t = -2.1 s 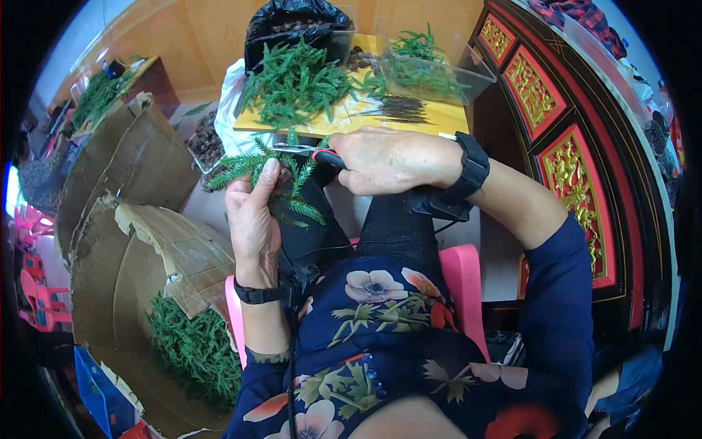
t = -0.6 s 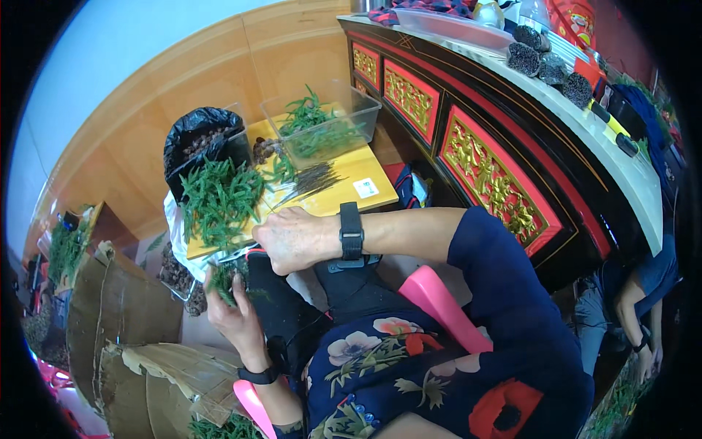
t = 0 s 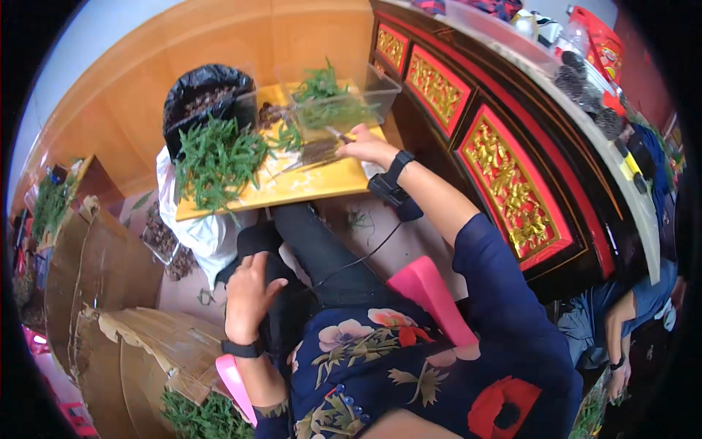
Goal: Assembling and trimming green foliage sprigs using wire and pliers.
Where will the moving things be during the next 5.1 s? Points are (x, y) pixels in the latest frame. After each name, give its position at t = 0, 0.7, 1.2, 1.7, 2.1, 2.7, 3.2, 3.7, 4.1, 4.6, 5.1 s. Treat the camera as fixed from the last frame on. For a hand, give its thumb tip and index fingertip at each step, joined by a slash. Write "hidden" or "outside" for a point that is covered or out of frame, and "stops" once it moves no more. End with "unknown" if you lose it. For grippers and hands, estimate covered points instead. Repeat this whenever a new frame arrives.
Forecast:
red-handled pliers: (344, 138) (384, 153) (368, 150) stops
thin brown wire: hidden hidden hidden (276, 178) (283, 162) (305, 139) (315, 126) hidden hidden hidden (301, 208)
green foliage sprig: (288, 138) (288, 138) (288, 138) (288, 138) (288, 138) (288, 138) (291, 140) (269, 113) (294, 160) (267, 216) (252, 246)
left hand: (276, 277)/(257, 251) (279, 286)/(270, 278) (257, 257)/(249, 236) (261, 271)/(253, 257) (262, 267)/(252, 254) (257, 228)/(248, 214) (282, 145)/(279, 140) (257, 124)/(261, 121) (261, 163)/(266, 156) (241, 229)/(246, 225) (219, 250)/(222, 243)
right hand: (337, 152)/(353, 135) (338, 159)/(344, 143) (281, 242)/(274, 224) (275, 170)/(284, 169) (287, 158)/(294, 159) (304, 147)/(298, 141) (318, 131)/(313, 127) (313, 129)/(314, 122) (305, 150)/(296, 155) (293, 207)/(281, 209) (293, 217)/(280, 218)

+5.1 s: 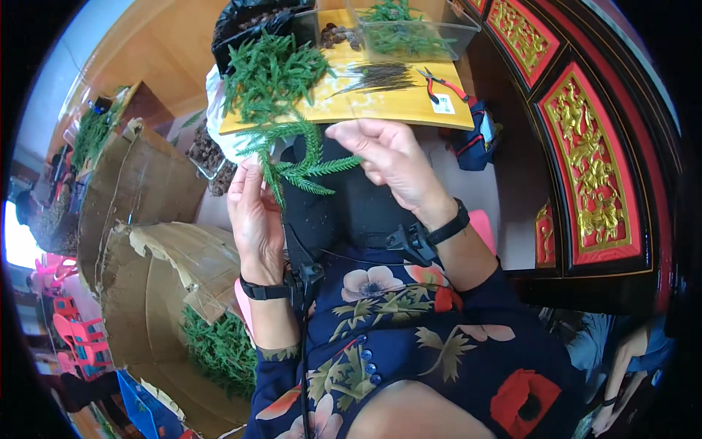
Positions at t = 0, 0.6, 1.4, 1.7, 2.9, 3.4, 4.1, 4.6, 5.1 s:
thin brown wire: (354, 119) (362, 121) (334, 174) hidden hidden hidden hidden hidden (233, 163)
green foliage sprig: (292, 156) (318, 152) (294, 182) (298, 156) (264, 166) (260, 193) (256, 197) (255, 200) (242, 197)
small brown pine cone: hidden hidden hidden hidden hidden hidden (228, 146) (225, 162) (217, 163)
left hand: (253, 158)/(259, 150) (288, 166)/(284, 148) (271, 167)/(268, 143) (272, 172)/(271, 150) (234, 174)/(237, 175) (236, 189)/(242, 193) (221, 164)/(215, 150) (225, 167)/(218, 148) (224, 170)/(208, 158)
right hand: (344, 127)/(329, 128) (341, 138)/(336, 144) (306, 197)/(311, 197) (309, 189)/(327, 185) (347, 48)/(353, 47) (332, 44)/(340, 42) (237, 156)/(242, 147) (246, 162)/(240, 151) (256, 157)/(243, 150)

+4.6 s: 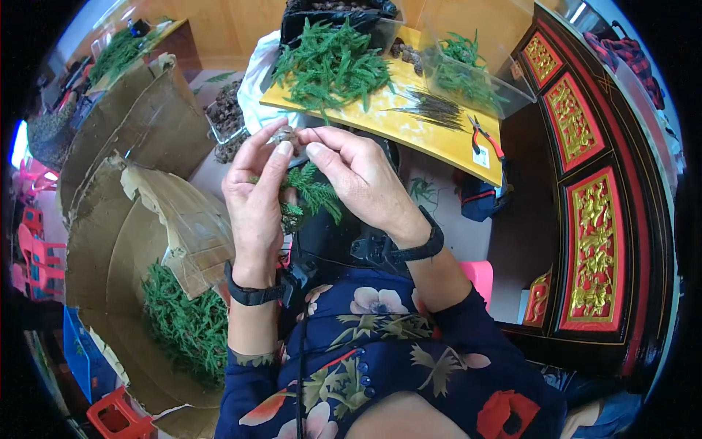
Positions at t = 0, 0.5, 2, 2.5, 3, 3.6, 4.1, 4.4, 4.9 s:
thin brown wire: hidden (302, 145) (306, 146) hidden hidden (320, 158) (314, 169) (320, 167) (306, 153)
green foliage sprig: (307, 192) (292, 183) (312, 196) (304, 193) (294, 193) (313, 214) (329, 225) (328, 230) (323, 225)
small brown pine cone: (286, 139) (276, 137) (302, 145) (296, 151) (280, 149) (300, 163) (313, 177) (319, 182) (314, 174)
left hand: (289, 145)/(283, 122) (283, 147)/(267, 127) (303, 151)/(300, 128) (274, 145)/(286, 135) (260, 144)/(272, 128) (272, 153)/(297, 141) (292, 165)/(311, 159) (301, 165)/(318, 167) (309, 161)/(309, 144)
right hand: (310, 149)/(305, 134) (329, 149)/(319, 136) (328, 152)/(332, 148) (326, 157)/(327, 149) (323, 168)/(327, 163) (345, 163)/(348, 159) (351, 165)/(355, 160) (360, 165)/(362, 159) (341, 160)/(336, 153)

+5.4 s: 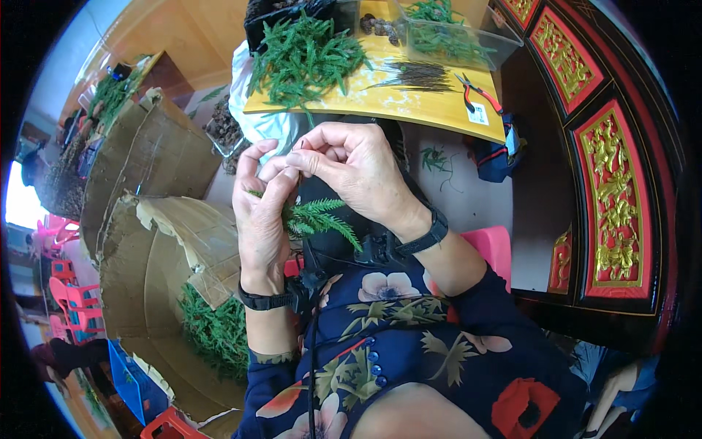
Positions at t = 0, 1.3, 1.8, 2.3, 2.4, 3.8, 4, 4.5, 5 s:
thin brown wire: (288, 155) (292, 166) (292, 159) hidden hidden (323, 156) (325, 156) (375, 116) (336, 176)
green foliage sprig: (313, 217) (313, 220) (319, 206) (248, 198) (323, 181) (344, 206) (348, 209) (330, 177) (313, 152)
small brown pine cone: (293, 178) (293, 182) (285, 170) (303, 160) (296, 166) (315, 165) (319, 166) (366, 149) (340, 199)
left hand: (290, 164)/(280, 147) (289, 176)/(296, 176) (287, 168)/(275, 148) (304, 162)/(279, 136) (305, 162)/(273, 136) (321, 166)/(296, 143) (328, 168)/(303, 144) (299, 180)/(282, 138) (286, 157)/(288, 138)
right hand: (296, 160)/(296, 156) (308, 166)/(301, 158) (309, 157)/(303, 151) (318, 148)/(312, 139) (323, 145)/(315, 131) (333, 160)/(325, 152) (334, 160)/(326, 154) (376, 133)/(368, 131) (344, 181)/(339, 181)

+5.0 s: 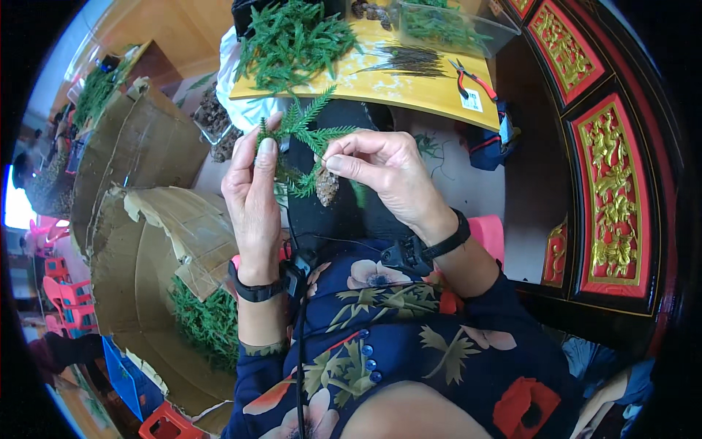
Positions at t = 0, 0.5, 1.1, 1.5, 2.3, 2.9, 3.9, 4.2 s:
thin brown wire: (322, 161) (325, 164) (333, 150) (334, 148) hidden hidden hidden hidden
green foliage sprig: (298, 137) (298, 146) (302, 146) (308, 122) (284, 124) (300, 130) (297, 149) (299, 144)
small brown pine cone: (327, 185) (325, 189) (331, 178) (333, 169) (321, 208) (320, 208) (318, 197) (324, 190)
left hand: (270, 142)/(273, 122) (266, 148)/(275, 130) (270, 152)/(275, 131) (264, 147)/(257, 127) (264, 148)/(266, 135) (284, 155)/(283, 140) (296, 157)/(284, 153) (300, 158)/(286, 151)
right hand: (331, 167)/(326, 167) (332, 167)/(327, 167) (341, 155)/(330, 149) (346, 153)/(340, 146) (325, 199)/(323, 192) (323, 197)/(323, 191) (322, 182)/(323, 171) (327, 174)/(329, 166)

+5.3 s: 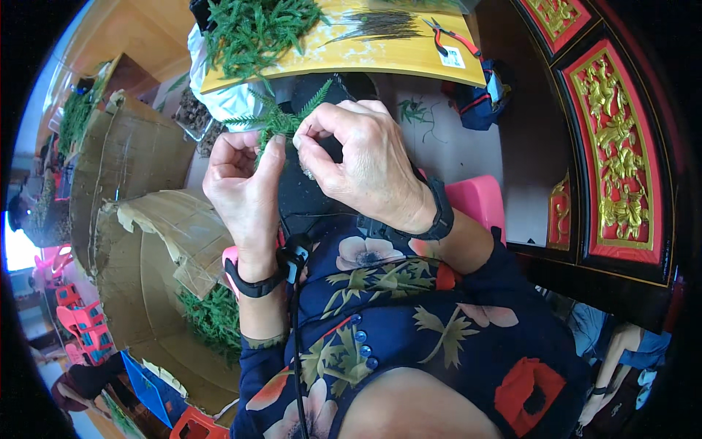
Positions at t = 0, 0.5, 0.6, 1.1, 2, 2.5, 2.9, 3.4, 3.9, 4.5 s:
thin brown wire: hidden hidden hidden hidden hidden hidden hidden (278, 123) (277, 141) hidden
green foliage sprig: (281, 121) (288, 123) (287, 123) (291, 112) (278, 110) (276, 111) (272, 108) (280, 114) (318, 174) (297, 189)
small brown pine cone: (308, 170) hidden hidden hidden hidden hidden (288, 144) (295, 151) (293, 180) (273, 194)
left hand: (279, 139)/(262, 138) (270, 141)/(270, 133) (273, 141)/(274, 133) (283, 143)/(281, 136) (283, 141)/(275, 130) (279, 143)/(267, 130) (273, 138)/(264, 128) (279, 139)/(278, 128) (282, 150)/(287, 143) (275, 164)/(278, 164)
right hand: (308, 146)/(315, 140) (315, 137)/(321, 135) (312, 136)/(318, 134) (308, 135)/(311, 128) (301, 147)/(300, 145) (296, 149)/(301, 137) (295, 148)/(300, 117) (292, 118)/(287, 110) (288, 132)/(285, 129) (275, 158)/(268, 149)

